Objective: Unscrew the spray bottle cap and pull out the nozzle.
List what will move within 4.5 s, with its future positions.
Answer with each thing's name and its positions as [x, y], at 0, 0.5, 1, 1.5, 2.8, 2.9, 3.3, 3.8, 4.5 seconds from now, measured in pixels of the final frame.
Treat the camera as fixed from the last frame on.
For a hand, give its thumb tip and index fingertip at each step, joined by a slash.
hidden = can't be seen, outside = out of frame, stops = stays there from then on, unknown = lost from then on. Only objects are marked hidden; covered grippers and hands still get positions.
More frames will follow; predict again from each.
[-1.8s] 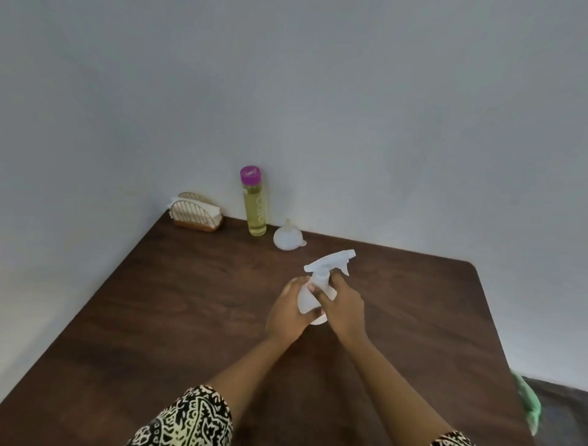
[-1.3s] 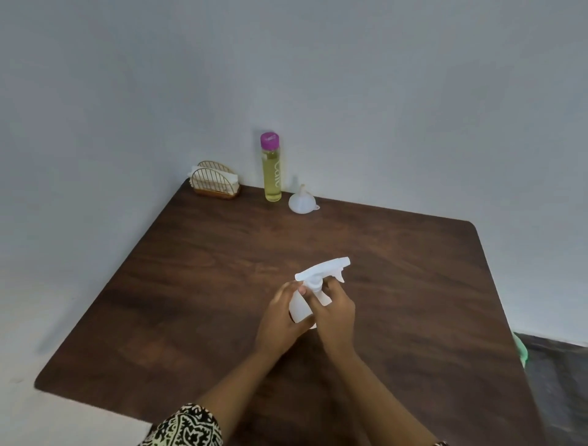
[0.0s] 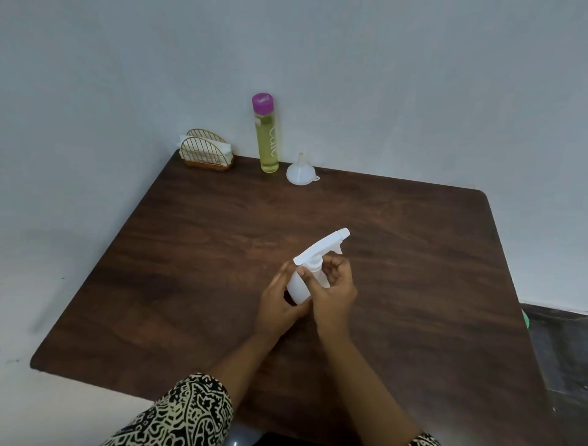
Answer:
white trigger spray nozzle with tube: [322, 249] [322, 248] [322, 247] [322, 247] [323, 244] [327, 235] [337, 203] [368, 178] [413, 123]
right hand: [299, 266]/[319, 256] [297, 275]/[316, 253] [301, 274]/[315, 252] [303, 271]/[313, 250] [304, 263]/[311, 251] [308, 256]/[314, 246] [313, 228]/[328, 212] [336, 201]/[354, 184] [368, 137]/[396, 127]

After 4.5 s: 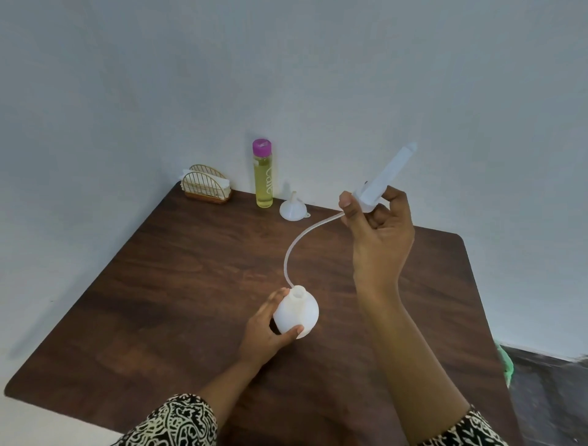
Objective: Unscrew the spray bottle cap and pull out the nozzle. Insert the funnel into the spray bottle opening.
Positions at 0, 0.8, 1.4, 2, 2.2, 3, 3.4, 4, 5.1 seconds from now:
white plastic spray bottle body: [296, 314] [296, 313] [295, 313] [293, 310] [287, 301] stops
white trigger spray nozzle with tube: [382, 182] [391, 179] [350, 299] [345, 300] stops
white plastic funnel: [293, 209] [293, 209] [293, 209] [293, 209] [293, 209] [289, 209] [288, 200] [264, 245] [283, 254]
left hand: [304, 328]/[291, 292] [302, 328]/[287, 290] [302, 328]/[287, 291] [300, 323]/[285, 288] [294, 313]/[280, 280] [291, 305]/[278, 272] [287, 308]/[267, 262] [253, 247]/[256, 238] [275, 239]/[286, 238]
right hand: [345, 192]/[368, 184] [369, 187]/[382, 190] [338, 311]/[356, 312] [334, 318]/[356, 306] [331, 287]/[352, 279] [300, 192]/[297, 189] [312, 202]/[313, 200] [295, 261]/[290, 252] [297, 274]/[300, 237]

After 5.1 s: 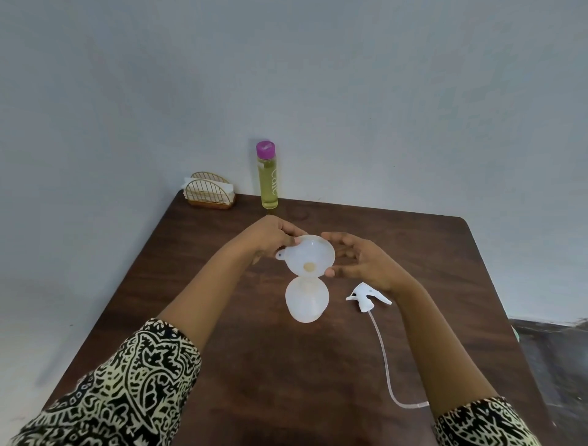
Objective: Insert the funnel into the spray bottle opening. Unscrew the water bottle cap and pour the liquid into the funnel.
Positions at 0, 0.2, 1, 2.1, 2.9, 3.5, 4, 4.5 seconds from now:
clear water bottle with yellow liquid: [268, 183] [268, 183] [268, 183] [259, 188] [206, 279] [232, 298] [230, 302] [230, 296]
purple bottle cap: [266, 149] [266, 149] [266, 149] [251, 153] [173, 219] [203, 253] [197, 264] [204, 246]
left hand: [296, 241]/[307, 239] [298, 249]/[308, 246] [258, 250]/[261, 248] [268, 180]/[255, 172] [230, 258]/[207, 235] [255, 283]/[235, 261] [252, 289]/[233, 268] [252, 282]/[233, 256]
right hand: [324, 274]/[322, 237] [323, 282]/[321, 243] [333, 273]/[341, 232] [246, 162]/[252, 144] [157, 242]/[161, 214] [231, 275]/[169, 249] [243, 302]/[140, 237] [190, 261]/[215, 238]

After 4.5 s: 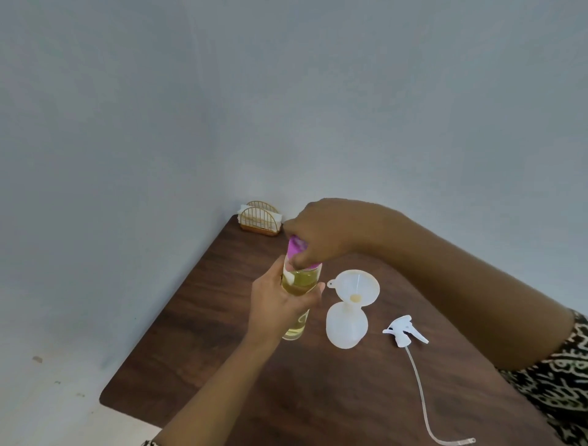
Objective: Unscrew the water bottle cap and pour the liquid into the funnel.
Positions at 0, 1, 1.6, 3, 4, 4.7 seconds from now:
clear water bottle with yellow liquid: [299, 299] [301, 298] [309, 291] [386, 319] [436, 316] [425, 303]
purple bottle cap: [300, 248] [308, 250] [329, 231] [442, 370] stops
left hand: [325, 285]/[308, 264] [323, 284]/[306, 266] [335, 290]/[318, 268] [401, 314]/[369, 289] [341, 285]/[324, 275] [338, 278]/[337, 286]
right hand: [285, 260]/[301, 246] [273, 253]/[320, 248] [334, 252]/[306, 230] [427, 342]/[439, 334] [416, 339]/[417, 303] [408, 323]/[411, 288]

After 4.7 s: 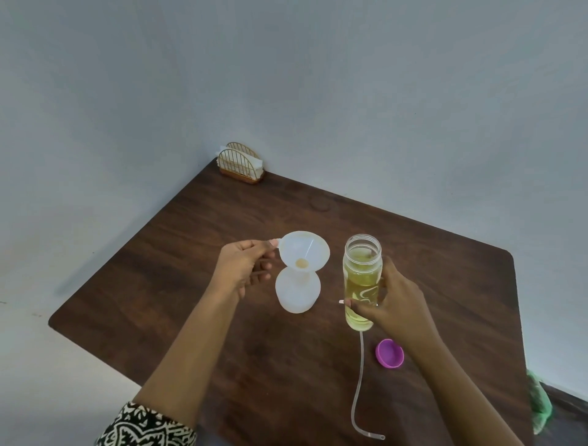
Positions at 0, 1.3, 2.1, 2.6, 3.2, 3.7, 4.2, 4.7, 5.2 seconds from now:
clear water bottle with yellow liquid: [361, 284] [373, 282] [376, 276] [379, 278] stops
right hand: [342, 303]/[358, 263] [363, 301]/[364, 255] [368, 296]/[361, 249] [371, 296]/[361, 251] [368, 297]/[358, 250] [372, 296]/[361, 254] stops

